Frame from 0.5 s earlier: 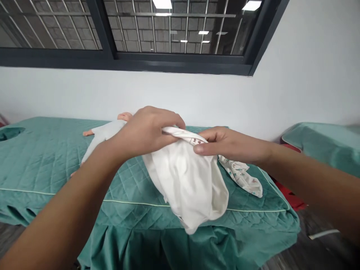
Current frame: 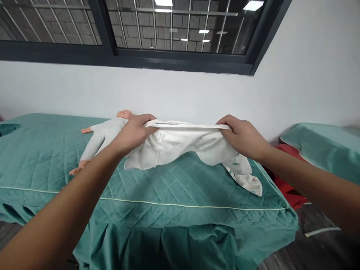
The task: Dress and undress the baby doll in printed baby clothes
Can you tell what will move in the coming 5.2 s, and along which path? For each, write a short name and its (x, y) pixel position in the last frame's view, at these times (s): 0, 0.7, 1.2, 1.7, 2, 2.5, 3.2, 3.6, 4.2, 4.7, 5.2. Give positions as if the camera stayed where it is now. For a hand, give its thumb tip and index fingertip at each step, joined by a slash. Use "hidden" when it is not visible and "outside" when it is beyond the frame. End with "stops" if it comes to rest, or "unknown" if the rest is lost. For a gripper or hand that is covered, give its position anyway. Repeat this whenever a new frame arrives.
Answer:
white printed baby jacket: (188, 141) (180, 169) (180, 167) (178, 159) (176, 156) (176, 156) (176, 155) (176, 154) (179, 155) (183, 155) (186, 157)
left hand: (156, 127)/(159, 128) (172, 160)/(176, 156) (171, 146)/(166, 140) (170, 141)/(165, 136) (169, 141)/(163, 137) (169, 139)/(164, 138) (169, 141)/(164, 138) (172, 149)/(166, 143) (141, 149)/(139, 143) (138, 138)/(138, 134) (145, 145)/(146, 144)
right hand: (224, 128)/(217, 127) (184, 160)/(179, 152) (183, 151)/(188, 142) (183, 144)/(187, 135) (182, 142)/(186, 134) (182, 142)/(186, 138) (181, 147)/(188, 142) (178, 155)/(185, 148) (170, 191)/(175, 174) (157, 145)/(163, 137) (158, 137)/(159, 132)

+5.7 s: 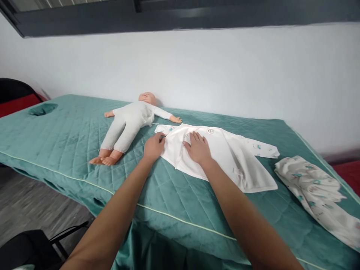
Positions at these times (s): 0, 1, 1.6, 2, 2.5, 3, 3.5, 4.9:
white printed baby jacket: (217, 156) (209, 158) (209, 158) (209, 158) (189, 158) stops
baby doll: (132, 118) (135, 117) (180, 121) (222, 140) (218, 148) (223, 149) (224, 150) (226, 149)
left hand: (163, 138)/(165, 136) (122, 117)/(127, 124) (166, 109)/(173, 113) (217, 135)/(215, 136) (189, 133)/(189, 130) (181, 134)/(182, 133) (179, 130)/(177, 129) (178, 129)/(177, 128)
right hand: (185, 140)/(190, 132) (159, 102)/(166, 99) (183, 91)/(197, 92) (227, 113)/(241, 113) (204, 117)/(210, 104) (189, 127)/(190, 123) (185, 129)/(194, 129) (195, 126)/(197, 121)

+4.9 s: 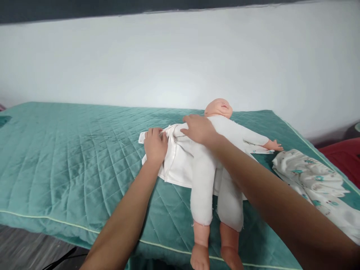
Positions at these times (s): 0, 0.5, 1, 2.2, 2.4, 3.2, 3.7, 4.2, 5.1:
white printed baby jacket: (180, 161) (178, 157) (176, 154) (184, 142) (184, 140) (187, 153) (228, 169) (222, 164) (229, 149)
baby doll: (219, 150) (213, 144) (206, 144) (198, 146) (199, 147) (203, 147) (197, 147) (196, 148) (191, 147)
left hand: (164, 133)/(163, 131) (166, 135)/(165, 136) (180, 123)/(179, 128) (188, 166)/(185, 158) (192, 163)/(191, 165) (218, 116)/(217, 114) (231, 134)/(235, 128) (231, 127)/(235, 123) (220, 131)/(223, 132)
right hand: (183, 128)/(184, 122) (241, 130)/(240, 132) (231, 129)/(228, 129) (216, 136)/(213, 127) (215, 135)/(213, 127) (218, 136)/(213, 132) (230, 141)/(221, 141) (226, 142)/(233, 144) (273, 119)/(282, 130)

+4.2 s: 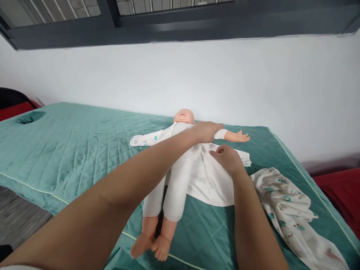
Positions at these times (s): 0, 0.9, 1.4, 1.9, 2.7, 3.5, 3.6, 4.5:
white printed baby jacket: (209, 174) (218, 160) (212, 158) (204, 155) (189, 147) (172, 149) (172, 150) (176, 149)
baby doll: (180, 154) (176, 152) (176, 152) (178, 159) (176, 161) stops
left hand: (214, 138)/(218, 135) (204, 141)/(208, 142) (204, 144)/(206, 143) (203, 138)/(202, 138) (183, 122)/(189, 119) (165, 134)/(171, 132) (166, 134)/(171, 132) (150, 171)/(154, 168)
right hand: (209, 152)/(216, 155) (252, 135)/(260, 146) unknown

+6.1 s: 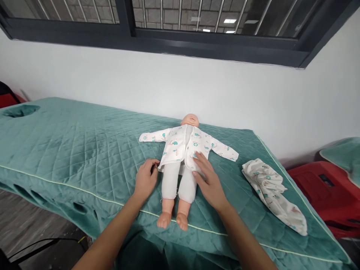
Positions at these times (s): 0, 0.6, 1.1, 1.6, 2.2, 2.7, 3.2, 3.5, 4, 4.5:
white printed baby jacket: (187, 147) (190, 144) (194, 142) (194, 143) (194, 137) (194, 139) (193, 141) (193, 141) (192, 136) (188, 137)
baby doll: (184, 156) (190, 153) (194, 149) stops
white printed baby pants: (271, 191) (271, 191) (271, 191) (271, 191) (271, 191) (271, 191) (271, 191) (271, 191) (271, 191) (262, 182)
left hand: (156, 165)/(160, 163) (180, 133)/(185, 136) (162, 122)/(170, 124) (149, 123)/(150, 122) (175, 140)/(180, 136) (172, 158)/(174, 158) (171, 159)/(171, 161) (171, 155)/(171, 150) (180, 148)/(181, 150) unknown
right hand: (194, 171)/(192, 157) (208, 137)/(204, 137) (221, 134)/(218, 132) unknown

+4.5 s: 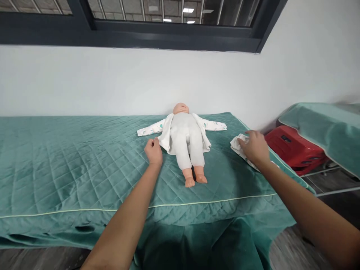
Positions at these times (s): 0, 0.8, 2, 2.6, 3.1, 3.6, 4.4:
white printed baby pants: (247, 151) (226, 184) (198, 195) (175, 193) (184, 185) (187, 193) (188, 167)
right hand: (237, 140)/(241, 136) (235, 131)/(235, 126) (205, 134)/(192, 151) (184, 158)/(177, 164) (200, 144)/(192, 144) (204, 174)/(203, 172) (205, 149)/(202, 144)

